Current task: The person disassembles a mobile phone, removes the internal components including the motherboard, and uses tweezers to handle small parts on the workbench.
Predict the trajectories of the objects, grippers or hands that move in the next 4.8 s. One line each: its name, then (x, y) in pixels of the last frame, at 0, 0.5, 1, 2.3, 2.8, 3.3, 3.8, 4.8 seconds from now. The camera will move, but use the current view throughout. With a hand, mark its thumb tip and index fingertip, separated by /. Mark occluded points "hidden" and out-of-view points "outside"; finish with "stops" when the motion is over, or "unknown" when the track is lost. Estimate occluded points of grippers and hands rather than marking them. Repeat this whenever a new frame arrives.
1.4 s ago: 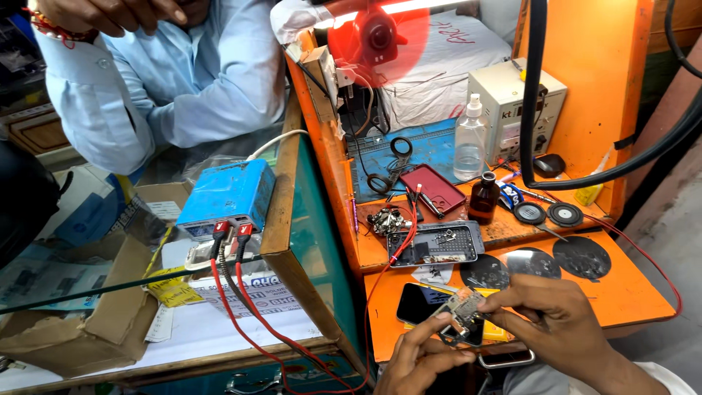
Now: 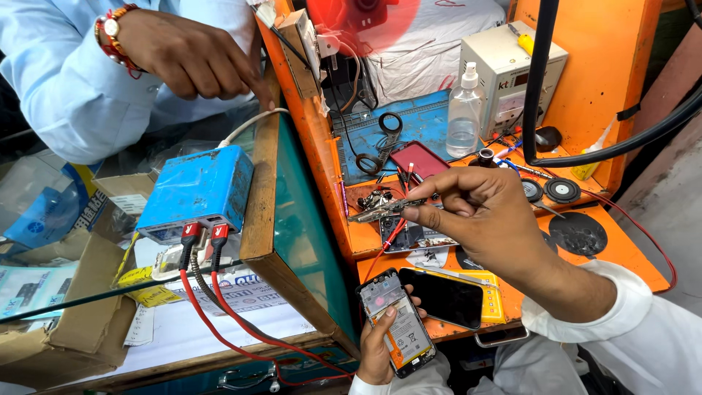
opened phone body with battery: (397, 324) (398, 323) (401, 323) (396, 324) (402, 329) (412, 345) (413, 354) outside
phone motherboard: (386, 208) (414, 283) (457, 294) (462, 310) (404, 293) (404, 305) (404, 312) (443, 362)
left hand: (390, 305)/(407, 287) (401, 326)/(408, 298) (405, 326)/(415, 295) (398, 323)/(409, 295) (402, 324)/(419, 305) (394, 317)/(427, 311) (395, 322)/(428, 323) (435, 372)/(465, 379)
right hand: (413, 217)/(411, 196) (439, 289)/(436, 272) (478, 300)/(476, 300) (487, 330)/(486, 322) (435, 295)/(427, 283) (427, 300)/(421, 286) (476, 309)/(477, 308) (464, 204)/(462, 201)

